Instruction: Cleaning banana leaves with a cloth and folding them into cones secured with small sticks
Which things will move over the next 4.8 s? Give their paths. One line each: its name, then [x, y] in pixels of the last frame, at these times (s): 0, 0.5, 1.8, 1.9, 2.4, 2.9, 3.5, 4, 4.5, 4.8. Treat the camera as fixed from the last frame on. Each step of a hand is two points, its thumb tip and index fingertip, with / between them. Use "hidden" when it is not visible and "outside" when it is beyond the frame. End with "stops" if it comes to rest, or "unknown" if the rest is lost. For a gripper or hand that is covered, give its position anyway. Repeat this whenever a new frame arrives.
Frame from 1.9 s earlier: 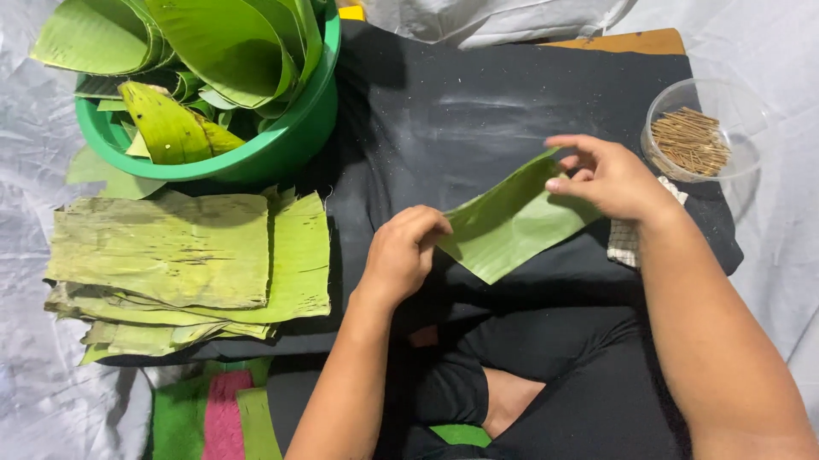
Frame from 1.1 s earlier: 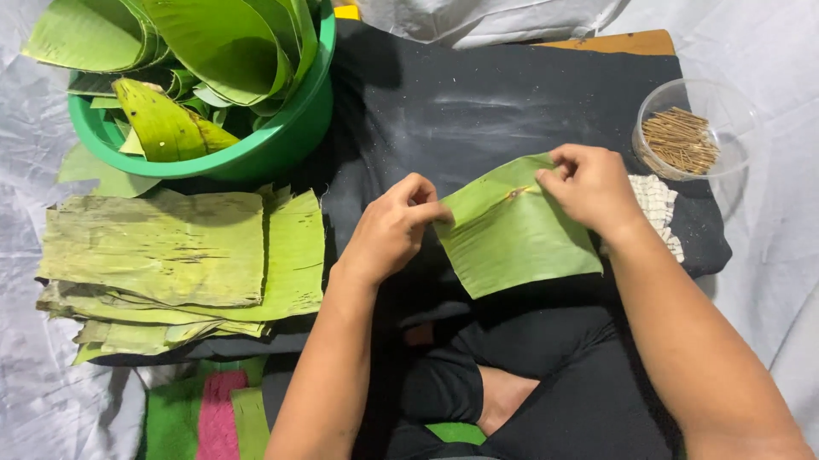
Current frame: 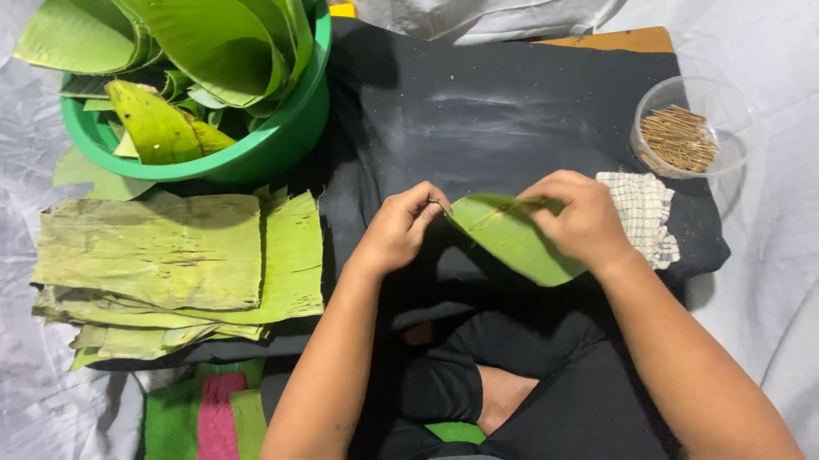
glossy green banana leaf piece: [516, 239] [525, 284] [536, 236] [534, 235] [529, 210] [528, 210] [545, 191] [564, 181] [589, 95] [590, 97]
left hand: [439, 206]/[446, 212] [492, 213]/[497, 200] [519, 285]/[506, 248] [524, 291]/[519, 241] [480, 236]/[502, 225] [482, 233]/[514, 251] [521, 234]/[540, 228] [537, 231]/[562, 238] [563, 136]/[586, 133] [565, 135]/[585, 129]
right hand: [533, 212]/[524, 203] [524, 265]/[520, 262] [574, 212]/[574, 176] [563, 205]/[555, 180] [530, 242]/[545, 206] [503, 257]/[527, 227] [527, 248]/[562, 188] [580, 214]/[570, 186] [679, 153]/[668, 142] [654, 155]/[652, 152]

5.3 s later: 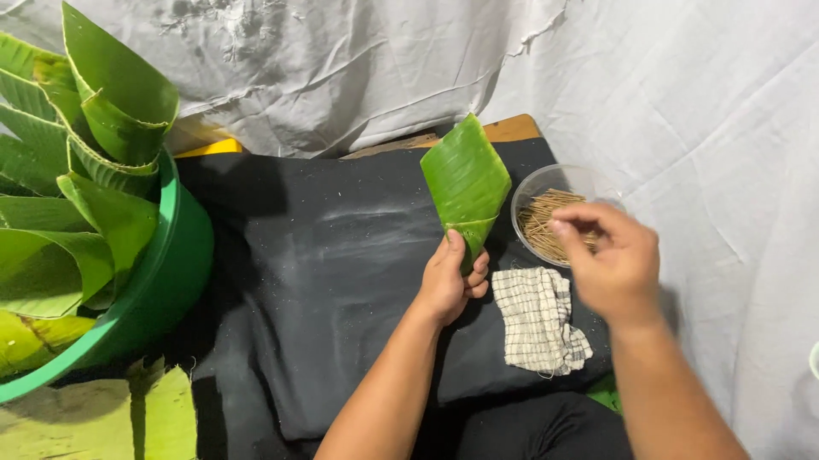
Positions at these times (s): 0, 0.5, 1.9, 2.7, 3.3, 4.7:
glossy green banana leaf piece: [467, 185] [469, 186] [479, 205] [481, 212] [481, 207] [476, 195]
left hand: [447, 228]/[471, 214] [450, 231]/[482, 225] [456, 254]/[489, 239] [461, 261]/[482, 242] [459, 258]/[483, 225] [450, 249]/[484, 233]
right hand: [554, 224]/[548, 212] [494, 248]/[489, 248] [492, 264]/[492, 268] [486, 265]/[492, 277] [497, 259]/[500, 268] [508, 258]/[504, 268]

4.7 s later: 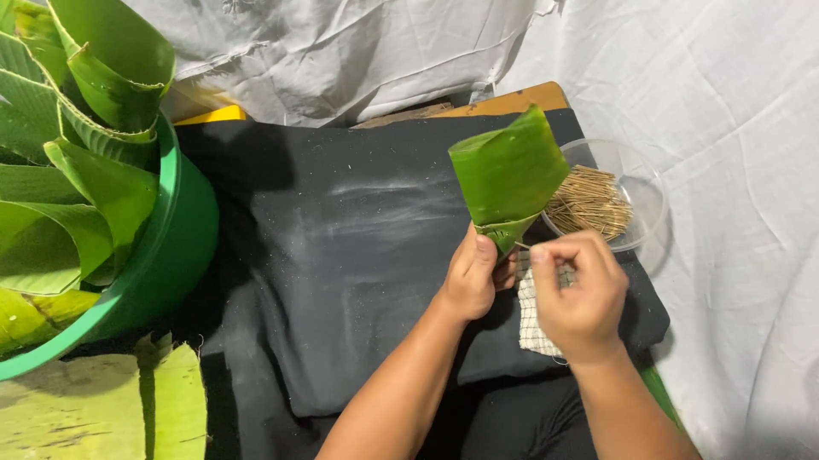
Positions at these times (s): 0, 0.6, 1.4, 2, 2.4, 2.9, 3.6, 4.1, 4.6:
glossy green banana leaf piece: [507, 176] [531, 181] [529, 170] [532, 172] [540, 173] [536, 171] [537, 162] [525, 214] [399, 313]
left hand: [477, 234]/[512, 217] [497, 242]/[524, 203] [492, 228]/[524, 236] [494, 233]/[527, 214] [503, 242]/[532, 219] [499, 241]/[525, 203] [503, 236]/[524, 197] [489, 291]/[503, 268] [358, 385]/[318, 334]
right hand: [541, 245]/[536, 255] [523, 233]/[529, 248] [531, 236]/[527, 247] [525, 238]/[521, 258] [526, 236]/[528, 250] [524, 237]/[526, 249] [527, 246]/[559, 204] [506, 271]/[533, 226] [417, 354]/[406, 295]

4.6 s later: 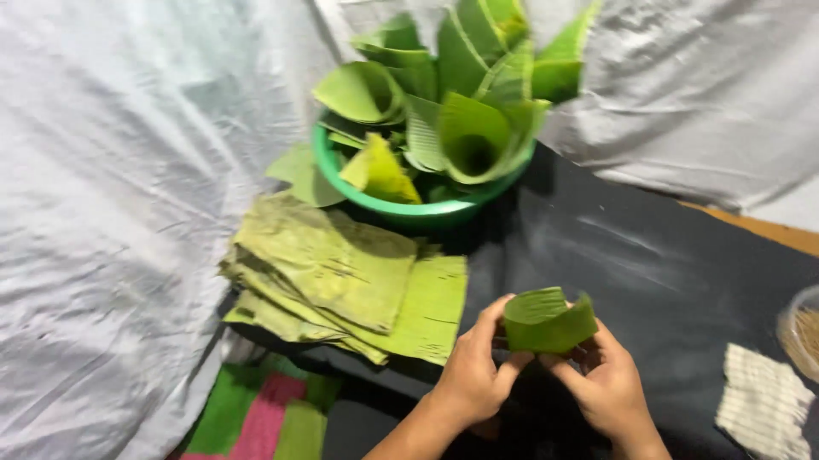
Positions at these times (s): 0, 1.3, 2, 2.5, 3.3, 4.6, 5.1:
glossy green banana leaf piece: [548, 325] [388, 165] [385, 188] stops
long light green banana leaf strip: [425, 307] [425, 307] [396, 290] [397, 293] [415, 296] [591, 342] [588, 340]
weathered yellowish banana leaf strip: [330, 259] [330, 259] [296, 254] [271, 267] [261, 274] [253, 277] [253, 277]
white checked cloth: [761, 402] [761, 402] [761, 402] [761, 402] [761, 402] [761, 402] [734, 382]
left hand: [523, 355]/[515, 299] [362, 208]/[374, 161] [390, 307]/[401, 293] [385, 307]/[379, 274] [364, 311]/[367, 282] [483, 293]/[475, 300] [483, 293]/[476, 305]
right hand: [549, 365]/[557, 314] [425, 188]/[426, 153] [423, 299]/[439, 264] [441, 279]/[452, 280] [503, 294]/[502, 281] [701, 415]/[717, 370] [678, 407]/[705, 368]

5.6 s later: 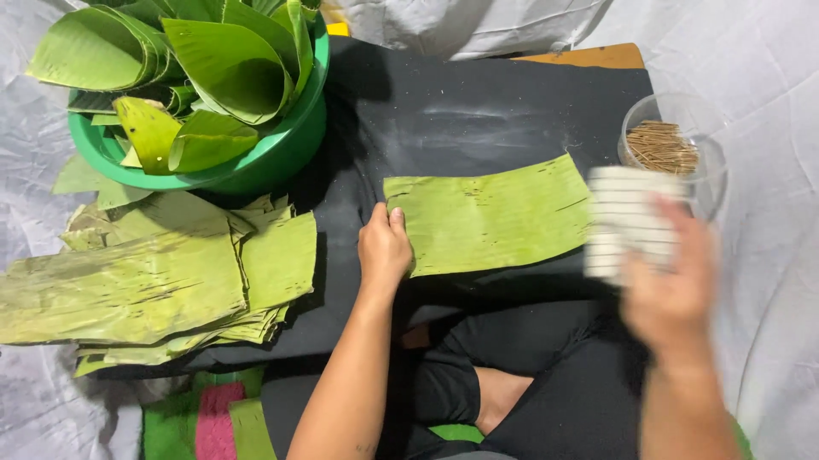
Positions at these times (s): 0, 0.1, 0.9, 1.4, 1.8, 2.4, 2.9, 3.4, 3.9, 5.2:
white checked cloth: [632, 224] [490, 229] [594, 190] [526, 219] [487, 194] [554, 188] [441, 207] [553, 176] [482, 220] [457, 207]
left hand: [395, 212]/[394, 225] [399, 211]/[392, 208] [400, 212]/[396, 221] [401, 213]/[396, 216] [406, 214]/[398, 220] [405, 215]/[397, 214] [403, 217]/[394, 217] [405, 219]/[392, 211] [403, 219]/[395, 217] [405, 216]/[401, 222]
right hand: [638, 256]/[658, 199] [506, 262]/[498, 215] [589, 199]/[591, 165] [515, 230]/[507, 207] [494, 200]/[480, 186] [531, 193]/[544, 170] [438, 224]/[417, 209] [551, 186]/[540, 162] [455, 252]/[467, 211] [453, 215]/[440, 195]

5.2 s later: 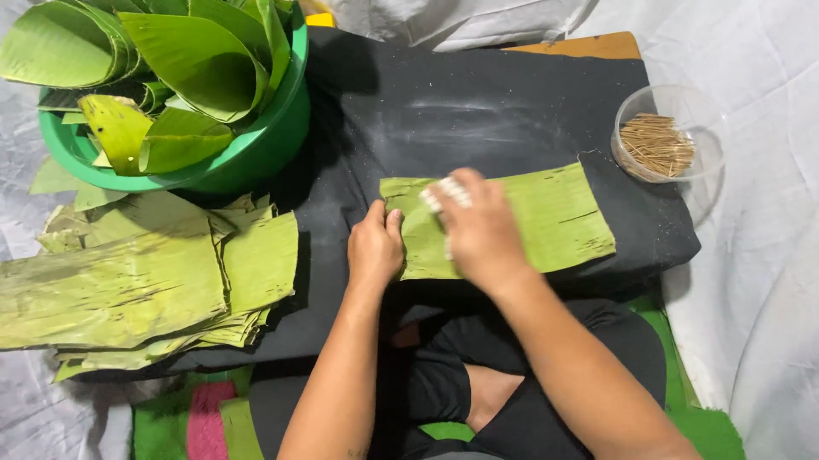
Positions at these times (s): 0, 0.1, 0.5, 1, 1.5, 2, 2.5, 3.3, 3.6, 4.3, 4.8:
long light green banana leaf strip: [499, 222] [499, 222] [494, 222] [491, 222] [496, 222] [492, 219] [499, 219] [504, 221] [503, 219] [489, 223] [463, 220]
white checked cloth: [448, 204] [436, 209] [564, 179] [491, 212] [458, 202] [567, 185] [466, 226] [464, 217] [458, 200] [422, 204] [385, 202]
left hand: [396, 214]/[393, 220] [395, 213]/[391, 220] [398, 212]/[394, 218] [395, 213]/[391, 221] [396, 214]/[391, 222] [399, 211]/[394, 218] [397, 211]/[392, 217] [411, 217]/[379, 183] [510, 219]/[482, 179] [455, 223]/[445, 193] [410, 220]/[401, 193]
right hand: [444, 212]/[431, 193] [429, 221]/[414, 207] [562, 186]/[555, 163] [486, 225]/[473, 206] [459, 208]/[446, 191] [570, 195]/[560, 169] [466, 244]/[447, 221] [532, 196]/[533, 173] [533, 209]/[537, 188] [522, 207]/[524, 193] [511, 210]/[513, 207]

